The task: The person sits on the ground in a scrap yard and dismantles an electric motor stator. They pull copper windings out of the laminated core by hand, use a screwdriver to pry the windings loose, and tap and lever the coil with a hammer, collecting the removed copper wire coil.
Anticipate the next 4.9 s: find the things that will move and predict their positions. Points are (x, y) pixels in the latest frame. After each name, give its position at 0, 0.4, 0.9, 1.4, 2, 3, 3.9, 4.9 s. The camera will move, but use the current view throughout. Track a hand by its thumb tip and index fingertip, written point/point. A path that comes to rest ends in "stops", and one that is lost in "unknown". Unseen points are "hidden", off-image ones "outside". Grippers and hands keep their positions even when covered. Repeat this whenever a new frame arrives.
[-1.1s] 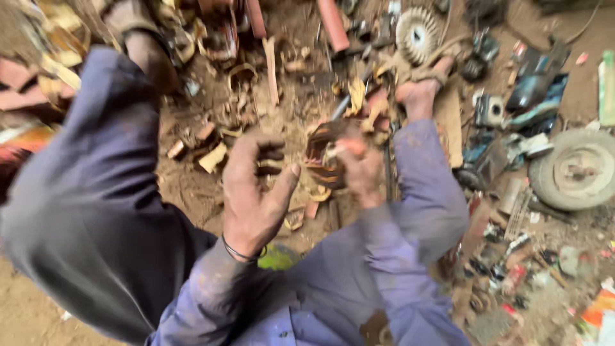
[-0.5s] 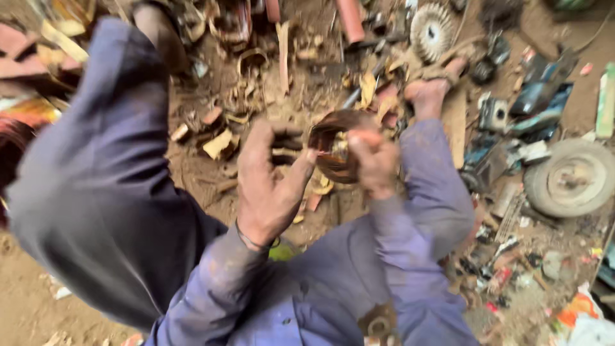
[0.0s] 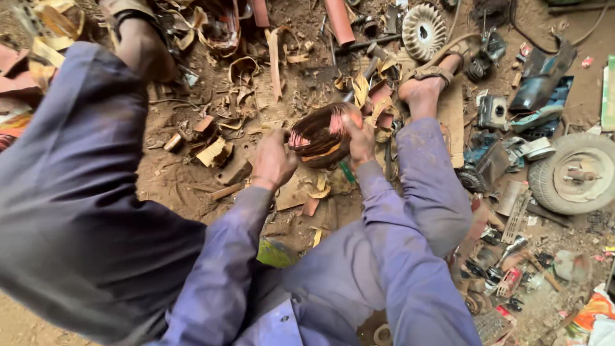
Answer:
copper wire coil: (324, 135) (329, 122) (322, 125) (321, 125) (323, 120) (323, 117) (325, 115) (292, 102)
left hand: (292, 148)/(290, 134) (319, 146)/(322, 132) (321, 134)/(314, 134) (319, 150)/(316, 131) (313, 160)/(311, 139) (305, 149)/(304, 129) (323, 155)/(316, 133) (289, 140)/(274, 113)
right hand: (343, 112)/(342, 113) (315, 146)/(322, 138) (329, 141)/(331, 128) (332, 140)/(331, 126) (337, 133)/(345, 114) (338, 127)/(352, 110) (324, 148)/(335, 149) (290, 146)/(308, 127)

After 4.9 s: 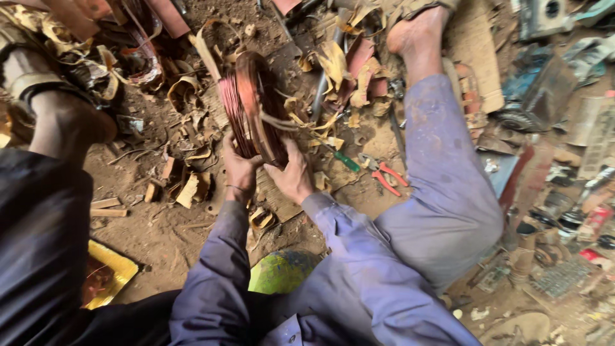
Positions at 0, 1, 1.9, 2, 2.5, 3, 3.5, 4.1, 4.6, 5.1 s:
copper wire coil: (254, 109) (246, 118) (246, 113) (246, 113) (248, 110) (249, 110) (250, 112) (254, 120) (258, 119) (263, 120)
metal-handled hammer: (332, 56) (328, 70) (339, 127) (324, 158) (328, 154) (322, 140) (315, 147) (276, 171) (281, 163) (294, 151)
left hand: (267, 151)/(242, 125) (247, 158)/(242, 150) (242, 149)/(242, 147) (242, 148)/(243, 148) (245, 149)/(242, 150) (247, 150)/(245, 151) (245, 150)/(242, 150) (240, 154)/(241, 150) (245, 151)/(241, 151) (237, 142)/(232, 143)
right hand: (265, 162)/(280, 134) (316, 114)/(325, 114) (319, 166)/(319, 158) (315, 168)/(314, 172) (302, 174)/(303, 180) (300, 170)/(309, 173) (302, 174)/(314, 171) (284, 185)/(295, 184) (290, 181)/(302, 178) (297, 173)/(310, 171)

